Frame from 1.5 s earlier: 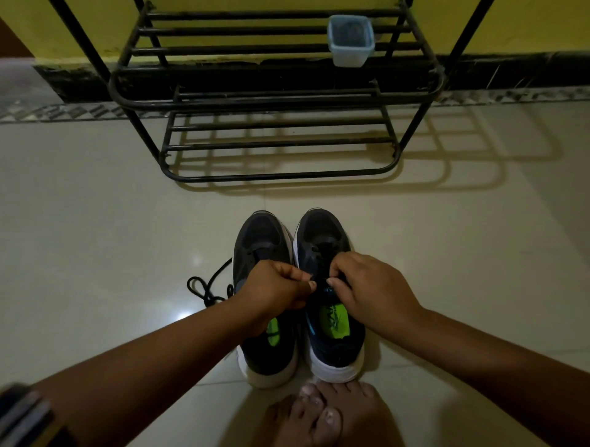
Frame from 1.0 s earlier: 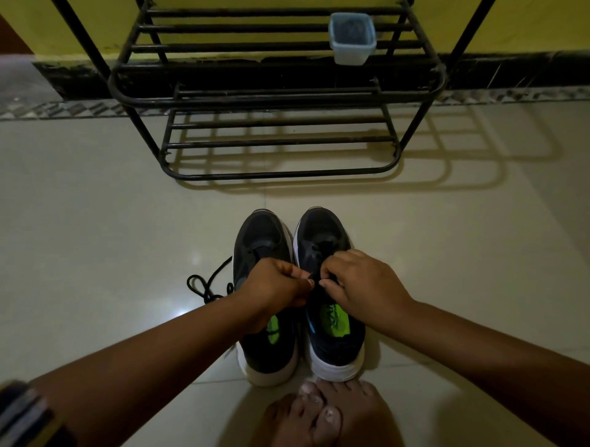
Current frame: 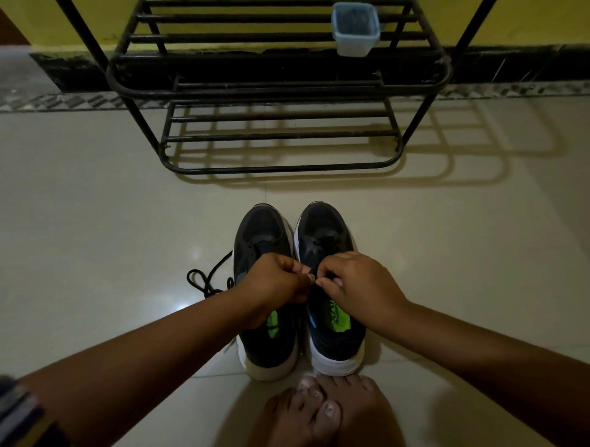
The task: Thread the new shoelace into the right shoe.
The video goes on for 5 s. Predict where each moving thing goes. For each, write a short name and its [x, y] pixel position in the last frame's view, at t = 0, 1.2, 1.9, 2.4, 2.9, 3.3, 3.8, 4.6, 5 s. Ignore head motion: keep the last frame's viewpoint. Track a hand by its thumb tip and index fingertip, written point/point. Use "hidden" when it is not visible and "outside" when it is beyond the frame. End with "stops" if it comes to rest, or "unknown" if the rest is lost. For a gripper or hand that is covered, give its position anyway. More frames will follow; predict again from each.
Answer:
black shoelace: [317, 266] [324, 265] [306, 274] [306, 275] [306, 274] [308, 274] [314, 264] [324, 270] [337, 265]
left hand: [313, 276]/[316, 276] [266, 205]/[272, 211] [202, 321]/[210, 328] [241, 332]/[243, 342] [259, 354]/[241, 350] [229, 288]/[215, 300] [267, 266]/[280, 252] [299, 265]/[298, 234] [330, 272]/[338, 269]
right hand: [314, 274]/[318, 275] [313, 344]/[317, 338] [312, 341]/[318, 338] [312, 340]/[317, 337] [313, 342]/[317, 338] [312, 342]/[318, 339] [254, 338]/[249, 292] [341, 270]/[337, 274] [346, 269]/[347, 269]

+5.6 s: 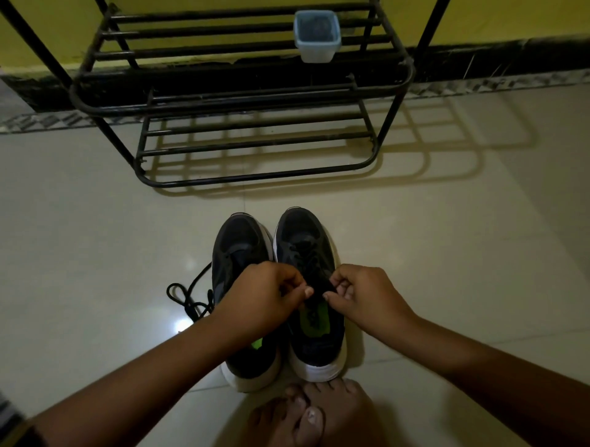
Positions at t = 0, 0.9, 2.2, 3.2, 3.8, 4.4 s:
black shoelace: [315, 277] [317, 281] [322, 266] [316, 271] [305, 263] [308, 265]
left hand: [311, 288]/[311, 295] [313, 278]/[315, 286] [304, 318]/[287, 274] [301, 325]/[296, 306] [290, 303]/[297, 244] [307, 281]/[308, 280]
right hand: [323, 291]/[330, 287] [319, 296]/[324, 293] [349, 215]/[345, 225] [359, 235]/[355, 231] [315, 267]/[304, 259] [309, 264]/[298, 268]

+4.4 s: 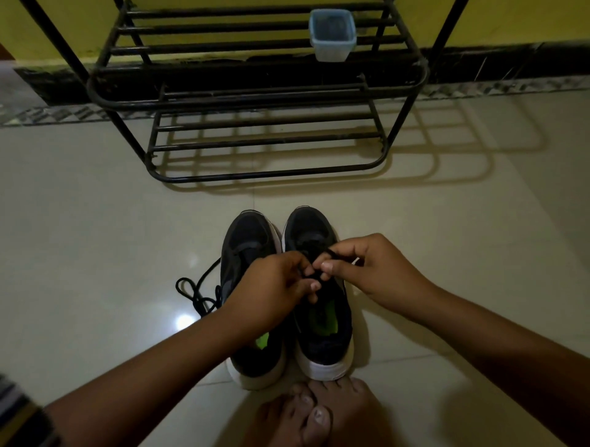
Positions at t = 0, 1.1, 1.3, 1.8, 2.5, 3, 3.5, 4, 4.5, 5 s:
black shoelace: [319, 263] [318, 276] [317, 275] [319, 271] [317, 276] [317, 276] [322, 271] [321, 257] [317, 268] [319, 268]
left hand: [317, 279]/[319, 278] [240, 246]/[251, 272] [242, 251]/[249, 267] [303, 273]/[304, 240] [274, 299]/[282, 295] [275, 299]/[283, 294] [304, 258]/[308, 270] [312, 265]/[333, 263] [323, 278]/[316, 267] [316, 272]/[313, 273]
right hand: [321, 263]/[310, 266] [393, 247]/[382, 256] [387, 254]/[374, 264] [340, 273]/[339, 266] [342, 277]/[341, 282] [348, 284]/[347, 288] [342, 252]/[335, 268] [326, 255]/[311, 248] [324, 269]/[312, 265] [324, 270]/[325, 270]

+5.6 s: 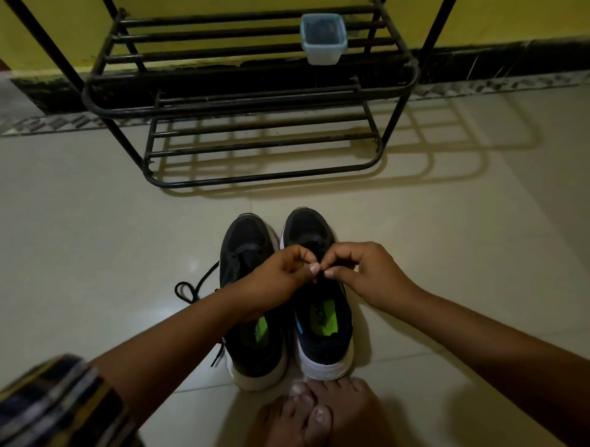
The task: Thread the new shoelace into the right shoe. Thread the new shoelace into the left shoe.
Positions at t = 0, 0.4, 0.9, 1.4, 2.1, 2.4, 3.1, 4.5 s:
black sneaker with white sole: [317, 294] [317, 294] [317, 294] [317, 294] [317, 294] [317, 294] [341, 288] [347, 273]
black sneaker with white sole: [253, 301] [253, 301] [253, 301] [253, 301] [253, 301] [253, 301] [253, 301] [286, 295]
black shoelace: [320, 268] [319, 271] [321, 269] [320, 267] [320, 270] [320, 277] [351, 269] [351, 269]
black shoelace: [195, 293] [195, 293] [195, 293] [195, 293] [195, 293] [195, 293] [195, 293] [204, 315]
left hand: [318, 267]/[318, 266] [321, 285]/[311, 263] [320, 274]/[326, 261] [316, 267]/[317, 254] [293, 258]/[299, 255] [280, 261]/[287, 262] [341, 290]/[325, 272] [209, 303]/[199, 297]
right hand: [326, 273]/[318, 273] [320, 280]/[315, 273] [321, 284]/[331, 281] [323, 271]/[330, 270] [337, 272]/[353, 285] [353, 278]/[366, 292] [361, 286]/[366, 284] [282, 320]/[266, 289]

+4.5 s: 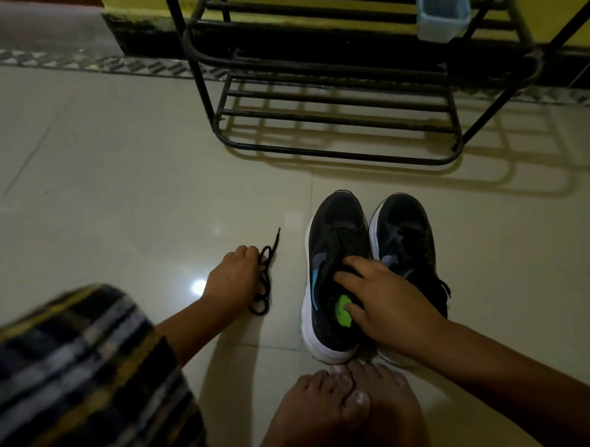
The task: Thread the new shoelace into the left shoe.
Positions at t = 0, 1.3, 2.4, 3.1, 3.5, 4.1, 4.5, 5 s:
black sneaker with white sole: [336, 276] [334, 252] stops
black shoelace: [263, 277] hidden outside outside outside outside outside outside

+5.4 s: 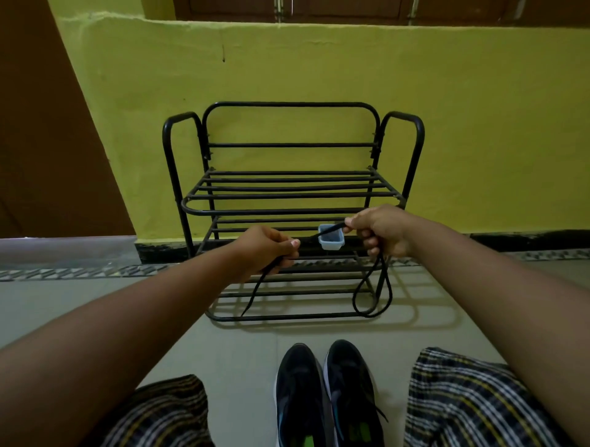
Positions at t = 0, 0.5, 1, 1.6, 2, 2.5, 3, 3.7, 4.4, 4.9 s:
black shoelace: [332, 247] [333, 254] [340, 269] [361, 258] [311, 276] [334, 271] [342, 276] [350, 268] [357, 250] [359, 259]
left hand: [295, 243]/[299, 250] [293, 233]/[298, 244] [302, 230]/[309, 241] [296, 226]/[299, 240] [313, 226]/[318, 238] [308, 224]/[309, 231] [301, 222]/[305, 227] [305, 229]/[312, 232] [280, 238]/[280, 245] [244, 262]/[249, 269]
right hand: [347, 222]/[342, 234] [340, 235]/[339, 240] [319, 230]/[322, 237] [355, 226]/[356, 233] [315, 254]/[309, 252] [322, 244]/[322, 252] [333, 231]/[332, 241] [313, 236]/[314, 246] [346, 237]/[345, 248] [384, 253]/[390, 262]

